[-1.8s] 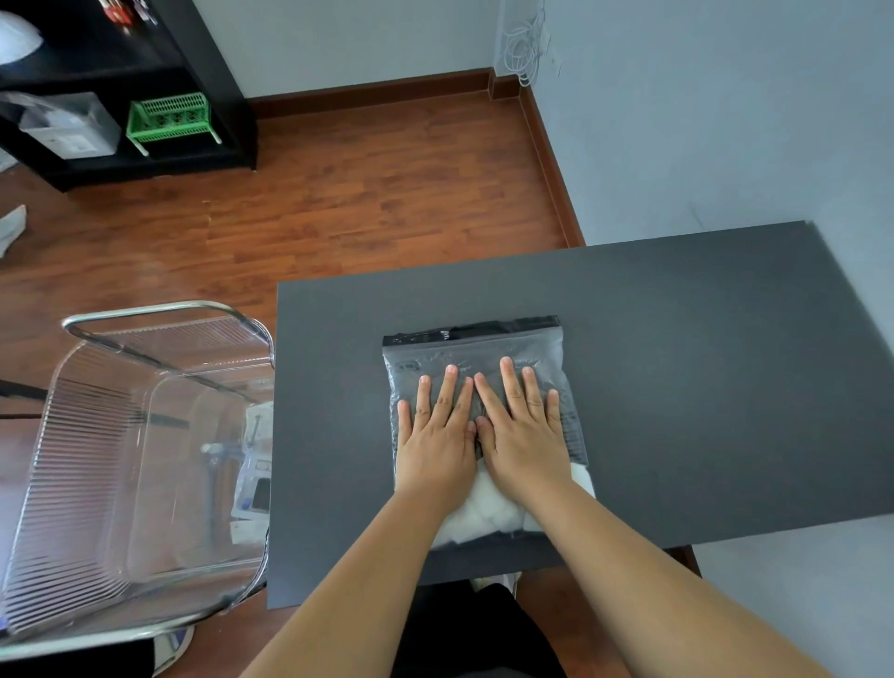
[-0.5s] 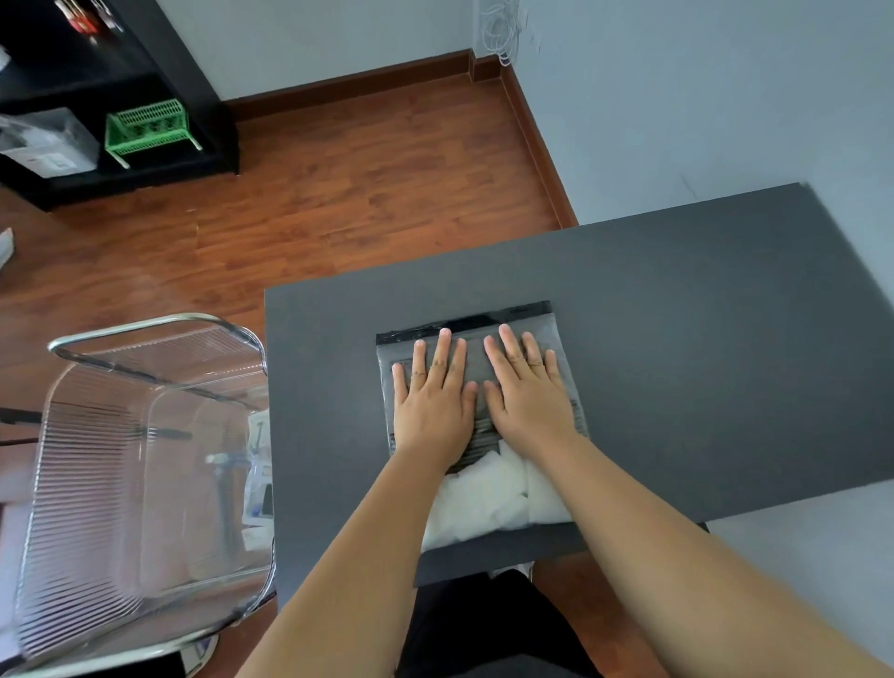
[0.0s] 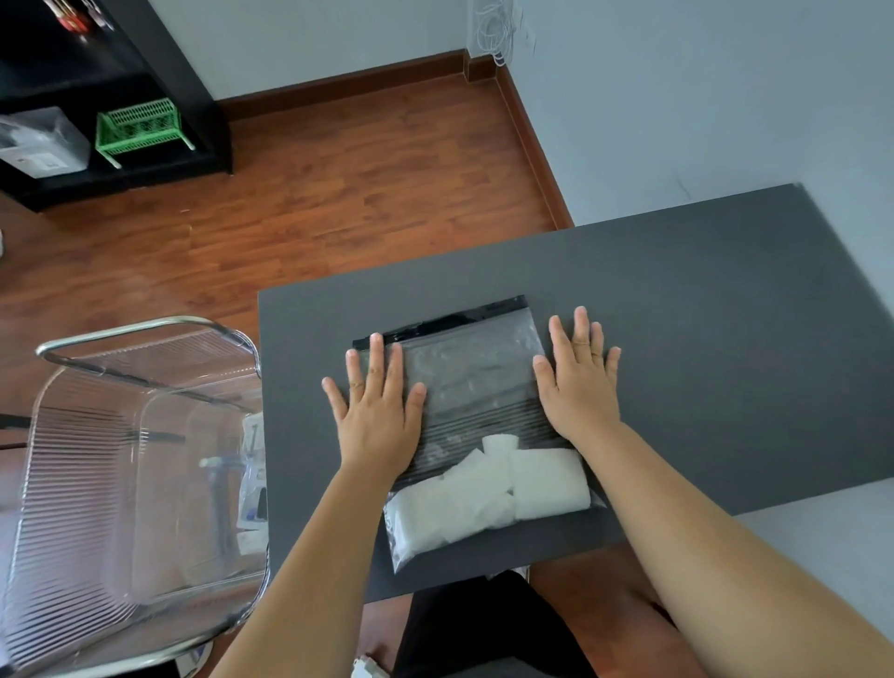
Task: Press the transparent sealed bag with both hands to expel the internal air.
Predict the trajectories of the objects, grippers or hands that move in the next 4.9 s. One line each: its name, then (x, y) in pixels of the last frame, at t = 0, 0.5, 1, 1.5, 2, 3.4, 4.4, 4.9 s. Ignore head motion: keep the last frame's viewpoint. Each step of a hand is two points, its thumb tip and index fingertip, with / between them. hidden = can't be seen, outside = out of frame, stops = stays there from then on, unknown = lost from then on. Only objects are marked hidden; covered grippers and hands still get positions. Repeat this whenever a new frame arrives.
left hand: (414, 381)/(392, 342) (453, 373)/(441, 333) (453, 370)/(442, 329) (400, 380)/(385, 344) (382, 391)/(367, 351) (401, 349)/(403, 334) (433, 331)/(399, 293) (433, 328)/(394, 295)
right hand: (541, 355)/(555, 319) (470, 363)/(461, 328) (471, 362)/(460, 328) (525, 356)/(515, 319) (520, 348)/(526, 309) (466, 359)/(460, 324) (450, 323)/(462, 327) (490, 324)/(514, 299)

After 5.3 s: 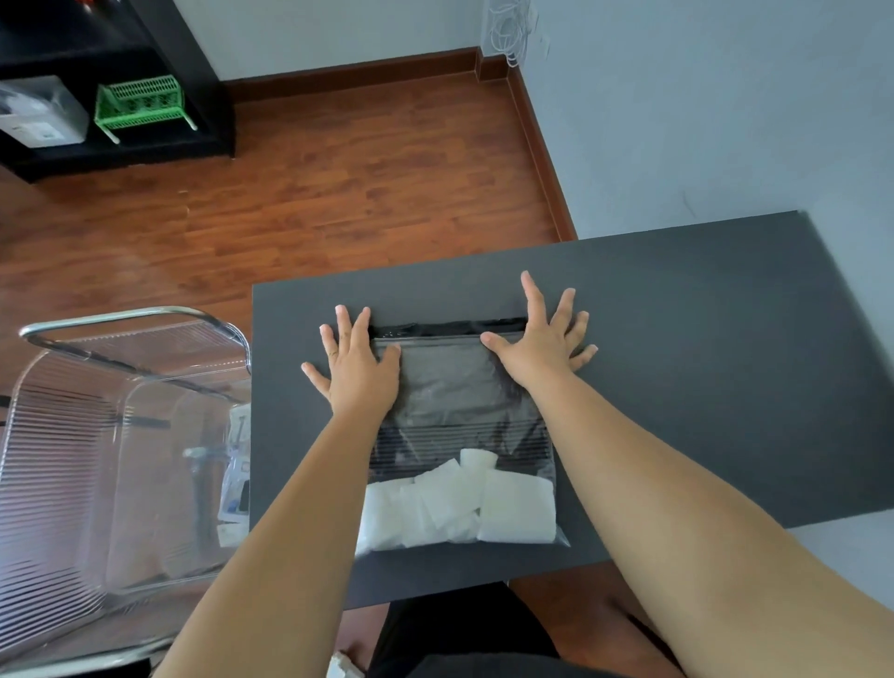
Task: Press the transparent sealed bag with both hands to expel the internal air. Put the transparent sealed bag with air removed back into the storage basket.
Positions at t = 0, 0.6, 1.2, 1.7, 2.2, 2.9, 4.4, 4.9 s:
transparent zip bag with white contents: (453, 431) (462, 443) (464, 441) (468, 442) (467, 447) (463, 444) (446, 476) (252, 471)
left hand: (389, 346)/(363, 311) (430, 398)/(434, 346) (414, 391)/(423, 350) (372, 393)/(372, 363) (396, 383)/(374, 344) (412, 387)/(417, 354) (355, 528)/(352, 522) (156, 520)/(135, 503)
right hand: (484, 335)/(524, 278) (465, 378)/(460, 348) (492, 379)/(480, 353) (543, 377)/(534, 349) (530, 367)/(526, 334) (507, 380)/(493, 340) (525, 465)/(524, 466) (341, 462)/(336, 459)

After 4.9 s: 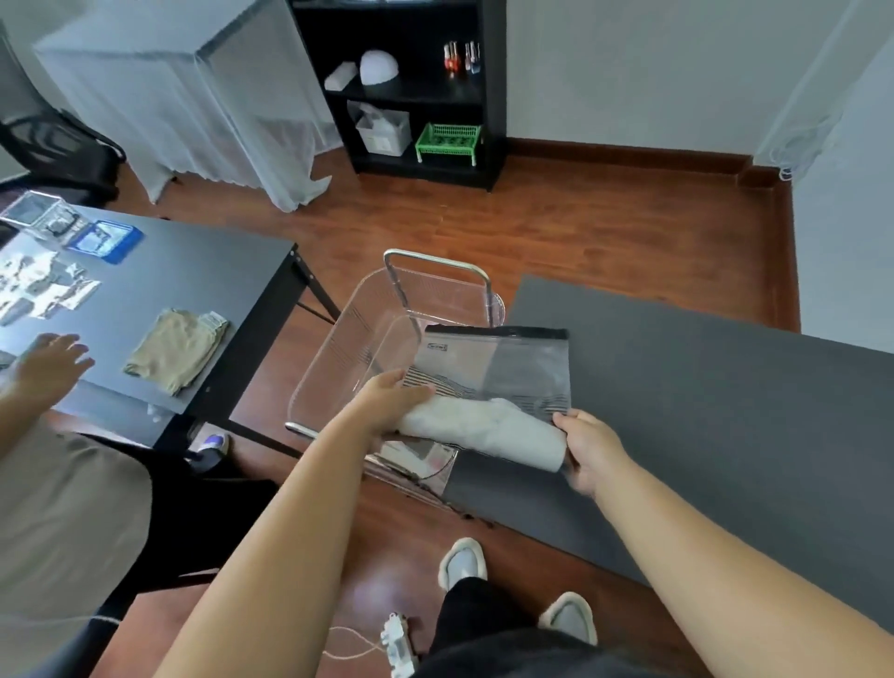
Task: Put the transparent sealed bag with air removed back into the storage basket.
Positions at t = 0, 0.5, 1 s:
transparent zip bag with white contents: (492, 391) (400, 382) (408, 388)
left hand: (435, 386)/(410, 376) (353, 386)/(341, 385) (365, 422)/(377, 387)
right hand: (553, 419)/(548, 415) (420, 401)/(440, 382) (413, 438)/(433, 410)

